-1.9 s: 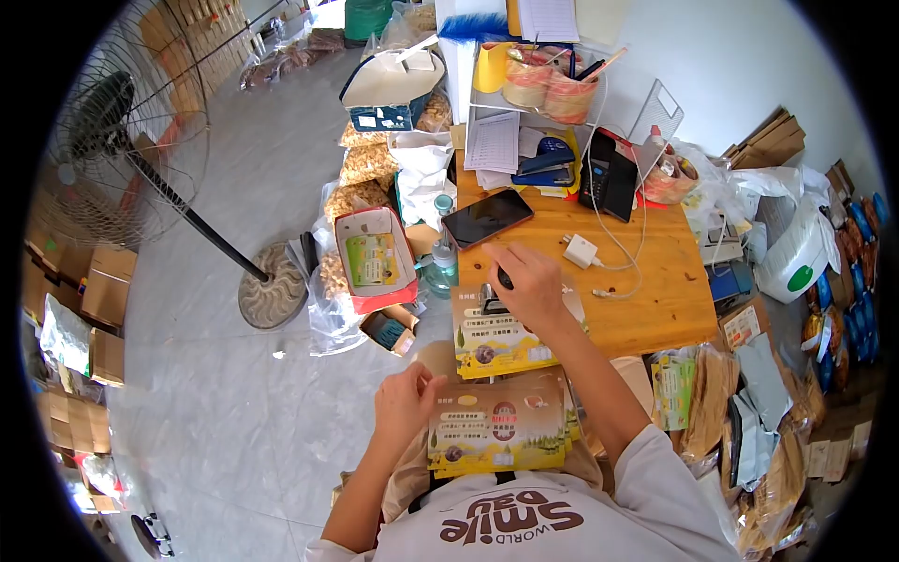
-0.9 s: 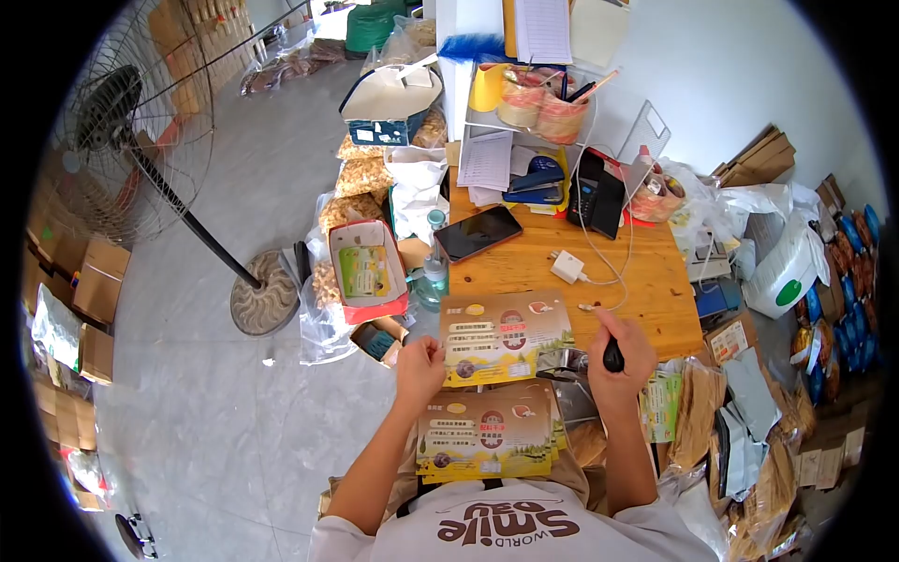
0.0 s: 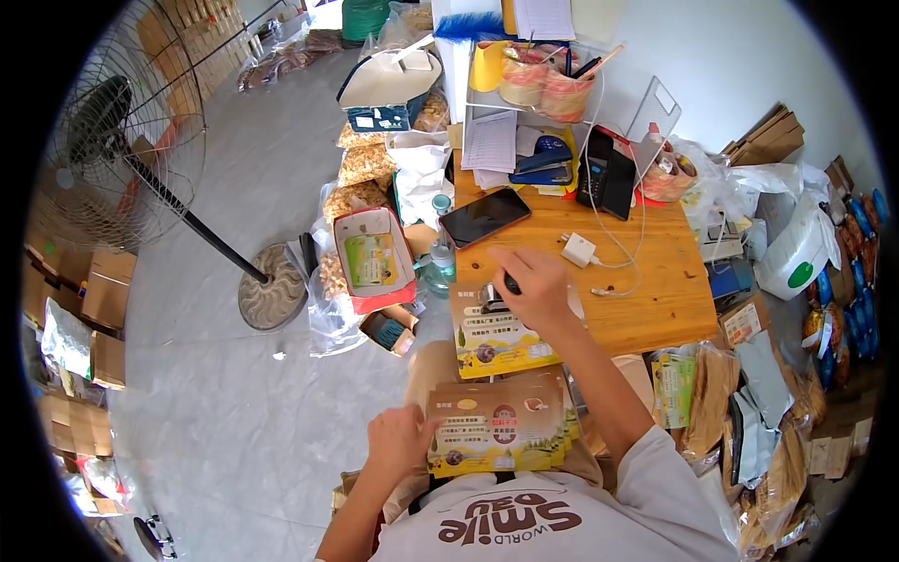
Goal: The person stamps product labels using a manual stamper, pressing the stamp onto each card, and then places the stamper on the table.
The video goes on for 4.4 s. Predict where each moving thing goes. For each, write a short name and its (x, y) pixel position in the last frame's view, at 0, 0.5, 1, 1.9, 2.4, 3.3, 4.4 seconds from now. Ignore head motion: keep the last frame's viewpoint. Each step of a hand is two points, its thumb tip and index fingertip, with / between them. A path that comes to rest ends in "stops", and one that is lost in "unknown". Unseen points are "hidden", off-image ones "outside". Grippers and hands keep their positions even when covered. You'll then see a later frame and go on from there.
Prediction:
metal stamper with black knob: (500, 292) (495, 292) (590, 356) (567, 332) (488, 286) (581, 345) (488, 284)
yellow and brown label card: (514, 332) (517, 329) (518, 326) (496, 414) (496, 425) (496, 425) hidden
yellow and brown label card: hidden hidden hidden (505, 323) (505, 323) (510, 324) (497, 427)
left hand: (438, 422)/(418, 425) (461, 334)/(446, 344) (462, 339)/(452, 348) (436, 412)/(428, 419) (448, 348)/(438, 340) (448, 339)/(443, 342) (432, 378)/(416, 385)
right hand: (503, 266)/(497, 253) (498, 265)/(490, 246) (615, 319)/(613, 301) (587, 300)/(586, 284) (485, 259)/(478, 244) (604, 307)/(605, 284) (487, 259)/(478, 244)

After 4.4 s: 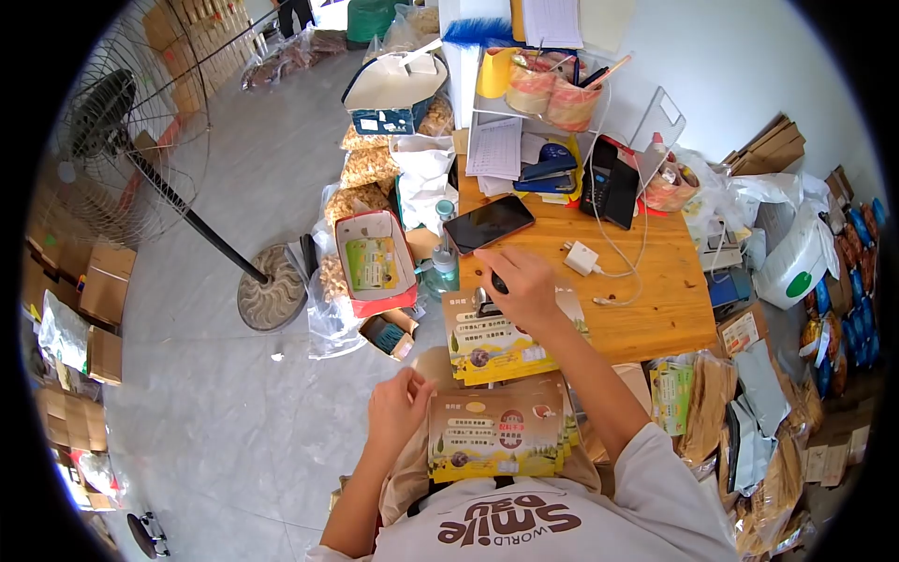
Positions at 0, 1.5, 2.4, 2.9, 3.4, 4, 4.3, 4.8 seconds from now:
metal stamper with black knob: (493, 292) (594, 359) (596, 352) (552, 351) (511, 312) (508, 305) (602, 321) (667, 325)
yellow and brown label card: (508, 337) (507, 333) (504, 398) (498, 432) stops
yellow and brown label card: hidden hidden (508, 316) (498, 332) (513, 338) (516, 339) stops
left hand: (434, 384)/(418, 391) (445, 348)/(436, 353) (437, 404)/(430, 413) (441, 354)/(433, 360) (463, 359)/(455, 367) (465, 351)/(448, 363) (471, 351)/(451, 362) (450, 356)/(441, 363)
right hand: (493, 267)/(484, 252) (617, 329)/(619, 308) (620, 322)/(625, 305) (574, 320)/(566, 299) (517, 286)/(512, 273) (517, 279)/(512, 262) (631, 284)/(633, 263) (693, 294)/(697, 282)

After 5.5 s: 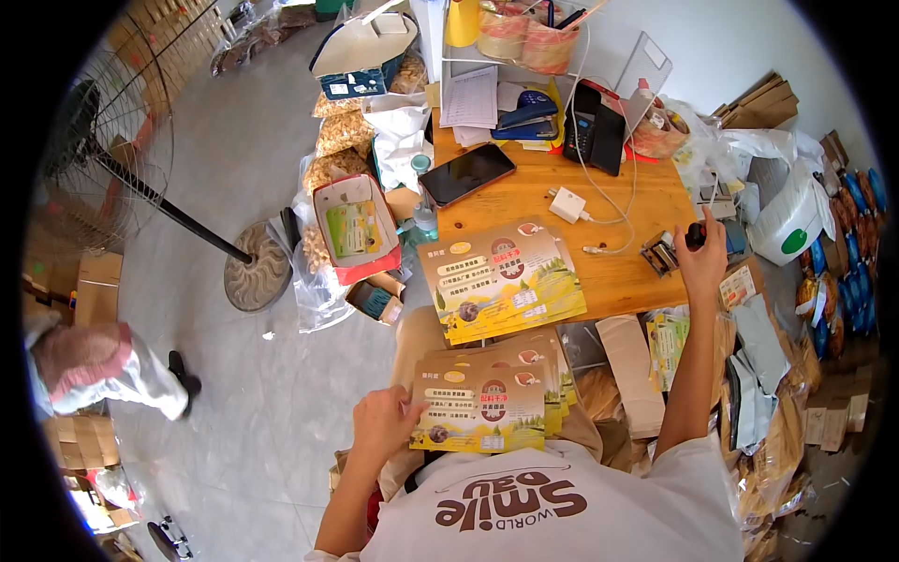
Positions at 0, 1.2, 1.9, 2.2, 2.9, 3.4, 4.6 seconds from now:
stack of yellow and brown label cards: (494, 391) (485, 412) (513, 281) (501, 295) (472, 321) (467, 325) (543, 366)
thin bunch of yellow label cards: (503, 282) (503, 282) (503, 282) (503, 282) (515, 267) (528, 325) (589, 368)
left hand: (423, 409)/(403, 410) (414, 416)/(395, 364) (466, 304)/(462, 278) (441, 306)/(437, 284) (414, 318)/(417, 299) (387, 332)/(390, 302) (477, 337)/(484, 307)
right hand: (680, 229)/(704, 207) (539, 417)/(536, 380) (543, 293)/(563, 257) (545, 308)/(566, 267) (536, 291)/(554, 264) (542, 340)/(545, 315) (605, 393)/(581, 381)

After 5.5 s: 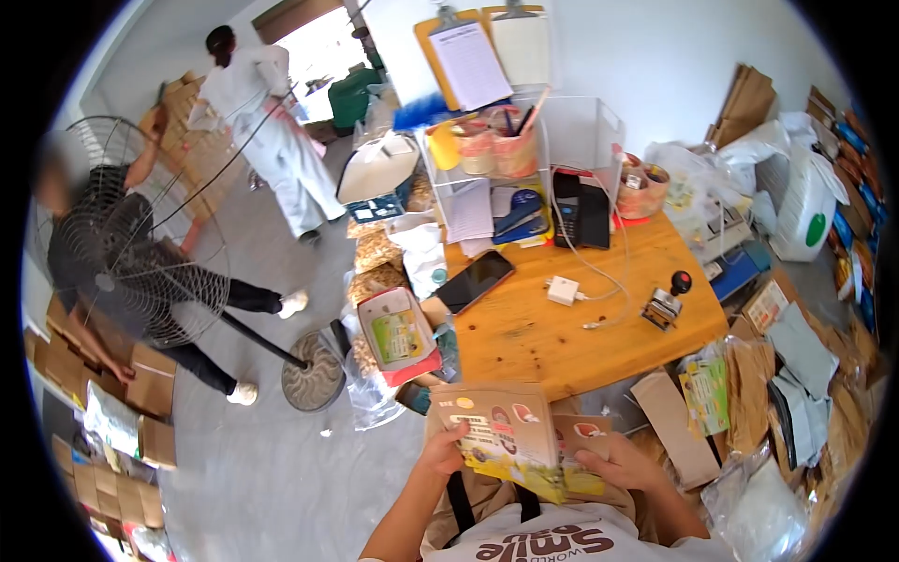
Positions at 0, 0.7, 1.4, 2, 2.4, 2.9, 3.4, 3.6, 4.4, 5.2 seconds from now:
stack of yellow and brown label cards: (494, 438) (507, 421) (445, 435) (434, 437) (440, 436) (444, 439) (509, 425) (508, 423) (513, 385) (491, 411)
thin bunch of yellow label cards: (579, 450) (599, 442) (762, 393) (773, 385) (774, 380) (768, 384) stops
left hand: (460, 424)/(475, 403) (462, 417)/(477, 402) (421, 430)/(433, 418) (411, 435)/(419, 425) (418, 433)/(426, 422) (416, 436)/(432, 423) (473, 433)/(462, 415) (470, 434)/(463, 416) (484, 397)/(486, 376) (462, 429)/(462, 419)
right hand: (577, 471)/(571, 455) (591, 457)/(597, 461) (770, 411)/(770, 406) (773, 396)/(771, 396) (771, 399)/(769, 395) (739, 423)/(732, 422) (606, 431)/(597, 404) (574, 417)/(567, 397) (568, 374)/(560, 369) (546, 406)/(541, 402)

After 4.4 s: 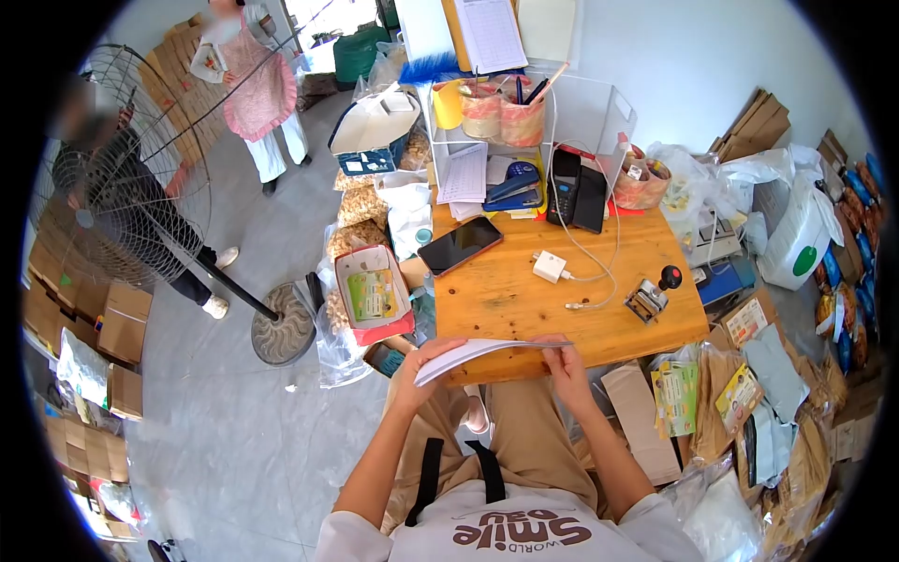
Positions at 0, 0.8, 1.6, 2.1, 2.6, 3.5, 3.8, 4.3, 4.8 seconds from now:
metal stamper with black knob: (652, 295) (652, 295) (652, 295) (648, 289) (646, 233) stops
stack of yellow and brown label cards: (489, 355) (463, 380) (446, 409) stops
left hand: (457, 365)/(462, 343) (432, 396)/(432, 385) (403, 411)/(409, 402) stops
right hand: (546, 351)/(538, 345) (520, 381)/(515, 377) (551, 386)/(543, 376) (658, 264)/(668, 249) (653, 222)/(665, 198) outside outside outside outside

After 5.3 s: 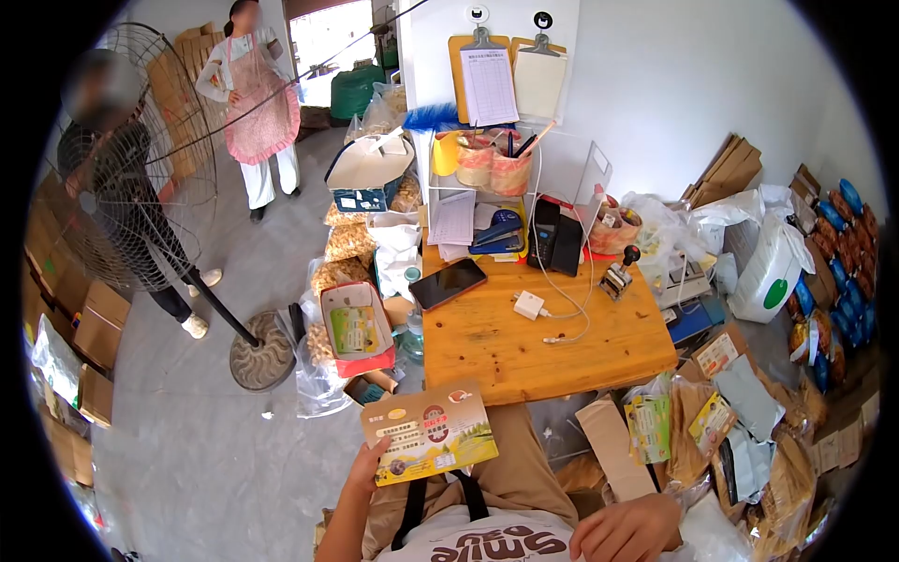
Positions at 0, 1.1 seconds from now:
right hand: outside (538, 402)/(536, 389)

